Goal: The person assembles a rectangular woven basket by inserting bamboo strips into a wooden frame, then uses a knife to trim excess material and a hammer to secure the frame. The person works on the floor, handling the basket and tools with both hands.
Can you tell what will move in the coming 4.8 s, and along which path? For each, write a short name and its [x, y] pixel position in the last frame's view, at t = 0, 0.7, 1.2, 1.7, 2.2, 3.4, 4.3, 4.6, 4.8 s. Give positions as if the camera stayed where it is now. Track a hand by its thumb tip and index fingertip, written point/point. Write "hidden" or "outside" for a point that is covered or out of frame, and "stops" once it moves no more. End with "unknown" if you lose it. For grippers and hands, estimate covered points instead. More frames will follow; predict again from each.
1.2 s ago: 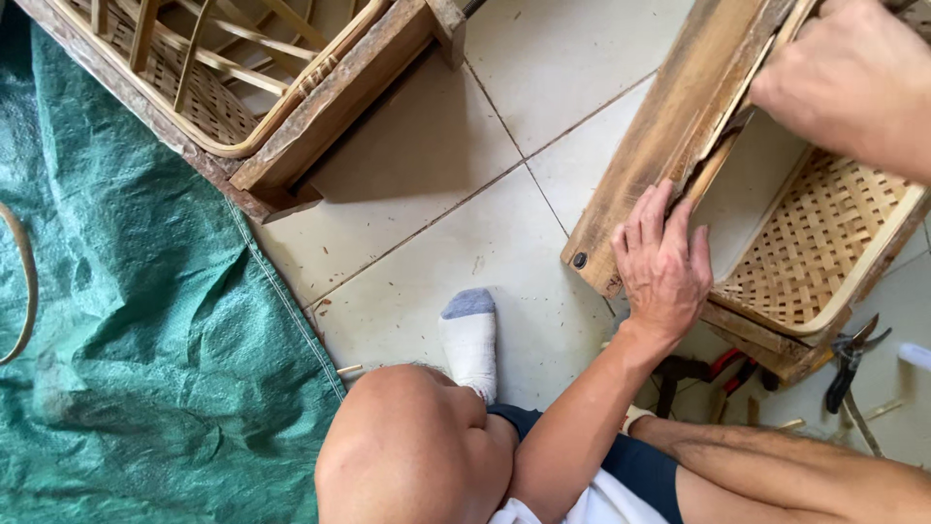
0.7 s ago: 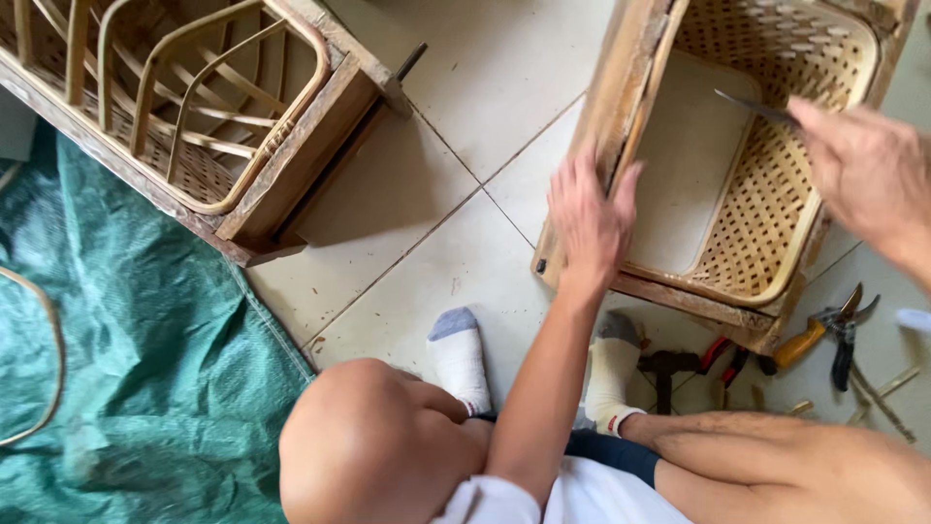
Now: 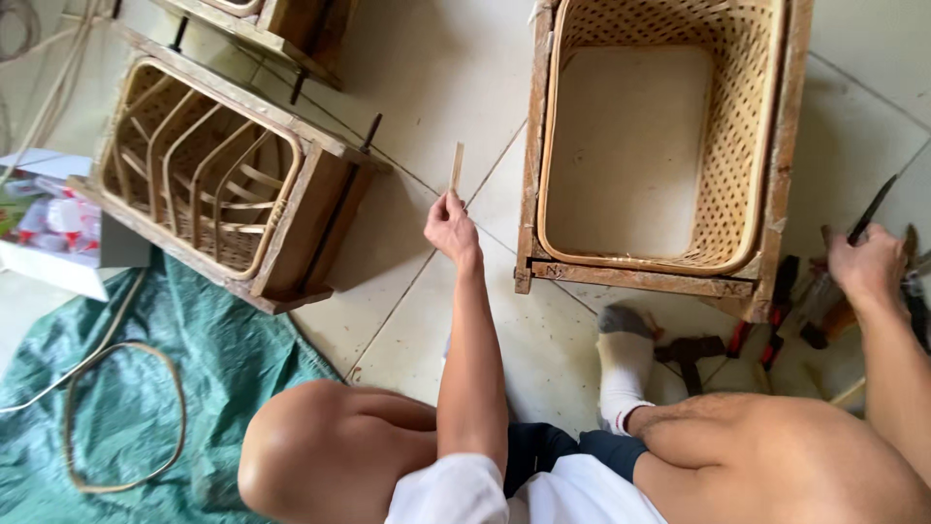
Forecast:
rectangular woven bamboo basket: [662, 131] [660, 132] [699, 137] [794, 145] outside outside outside outside hidden
open wooden mold frame: [658, 146] [658, 146] [658, 146] [658, 146] [658, 146] [607, 157] [605, 177] [616, 198] [622, 183]
dark-bladed knife: [861, 226] [840, 258] stops
short flat bamboo strip: [457, 170] [431, 180] stops
left hand: [448, 191]/[445, 191] [543, 188]/[540, 137] [557, 160]/[524, 104] [707, 279]/[662, 186] [643, 187]/[624, 131] [495, 176]/[485, 183] [520, 142]/[496, 125] [499, 81]/[490, 64] [548, 79]/[521, 65]
right hand: [835, 231]/[851, 240] [738, 207]/[782, 145] [816, 185]/[844, 107] [926, 223]/outside outside outside [715, 233]/[741, 207] [737, 132]/[746, 126] [735, 121]/[751, 105]

